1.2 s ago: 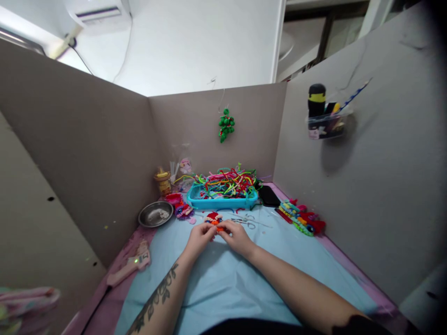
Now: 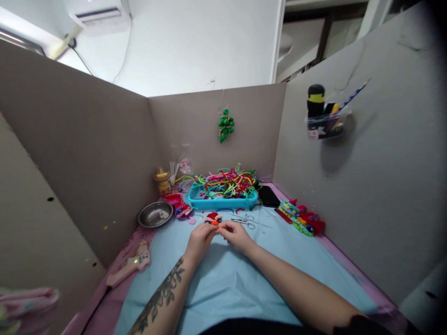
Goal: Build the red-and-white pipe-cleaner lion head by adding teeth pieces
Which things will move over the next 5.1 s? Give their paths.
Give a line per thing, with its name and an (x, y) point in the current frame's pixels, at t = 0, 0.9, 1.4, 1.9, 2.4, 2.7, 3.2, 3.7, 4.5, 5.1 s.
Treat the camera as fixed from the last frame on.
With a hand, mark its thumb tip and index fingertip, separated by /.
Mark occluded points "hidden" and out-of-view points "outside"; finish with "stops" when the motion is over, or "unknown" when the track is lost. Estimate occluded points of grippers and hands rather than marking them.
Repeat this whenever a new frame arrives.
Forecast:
right hand: (218, 230)/(219, 234) (219, 229)/(217, 230) (220, 229)/(217, 224) (220, 229)/(218, 229) (222, 226)/(219, 223) (219, 228)/(219, 231) (221, 228)/(217, 230) (220, 227)/(219, 230) (221, 231)/(217, 233) (220, 229)/(217, 230)

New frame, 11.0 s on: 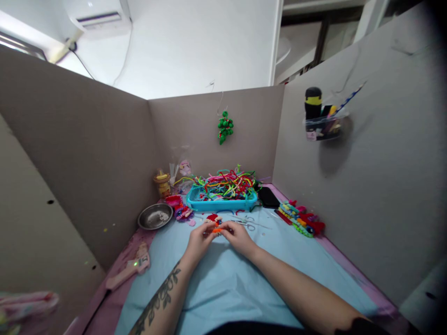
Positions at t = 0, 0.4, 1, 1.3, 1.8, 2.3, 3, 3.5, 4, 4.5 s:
small orange pipe-cleaner piece: (217, 230) (218, 233) (217, 232) (217, 230) (217, 229) (217, 230) (215, 226) (210, 223) (207, 217) (215, 218)
red-and-white pipe-cleaner lion head: (213, 219) (213, 219) (213, 219) (213, 219) (213, 219) (213, 219) (212, 221) (208, 218) (205, 209) (212, 211)
left hand: (217, 233)/(217, 227) (216, 235)/(218, 234) (209, 239)/(205, 216) (214, 235)/(206, 214) (214, 232)/(206, 214) (212, 236)/(201, 215) (208, 228)/(200, 216) (211, 225)/(208, 215) (208, 217)/(201, 210) (216, 219)/(206, 209)
right hand: (221, 231)/(218, 231) (221, 233)/(217, 233) (222, 231)/(218, 230) (220, 231)/(217, 231) (222, 230)/(222, 231) (229, 229)/(224, 220) (227, 233)/(220, 217) (223, 232)/(219, 217) (222, 221)/(220, 222) (222, 220)/(218, 220)

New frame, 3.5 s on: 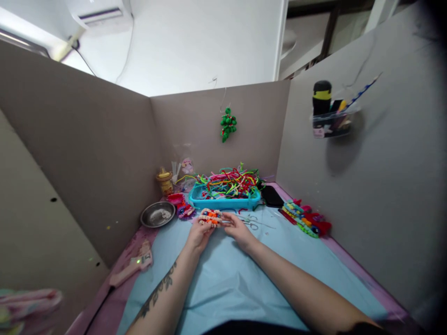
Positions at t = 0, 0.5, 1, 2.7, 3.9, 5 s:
small orange pipe-cleaner piece: (213, 221) (210, 216) (218, 217) (224, 215) (221, 222) (220, 224)
red-and-white pipe-cleaner lion head: (211, 217) (208, 208) (215, 209) (219, 221) stops
left hand: (214, 224)/(210, 213) (210, 216)/(203, 208) (218, 218)/(209, 208) (219, 232)/(215, 218) (219, 223)/(220, 222) (219, 223)/(220, 227)
right hand: (226, 231)/(222, 215) (225, 220)/(223, 221) (224, 219)/(221, 218) (225, 218)/(226, 223) (225, 222)/(223, 220) (225, 224)/(222, 225)

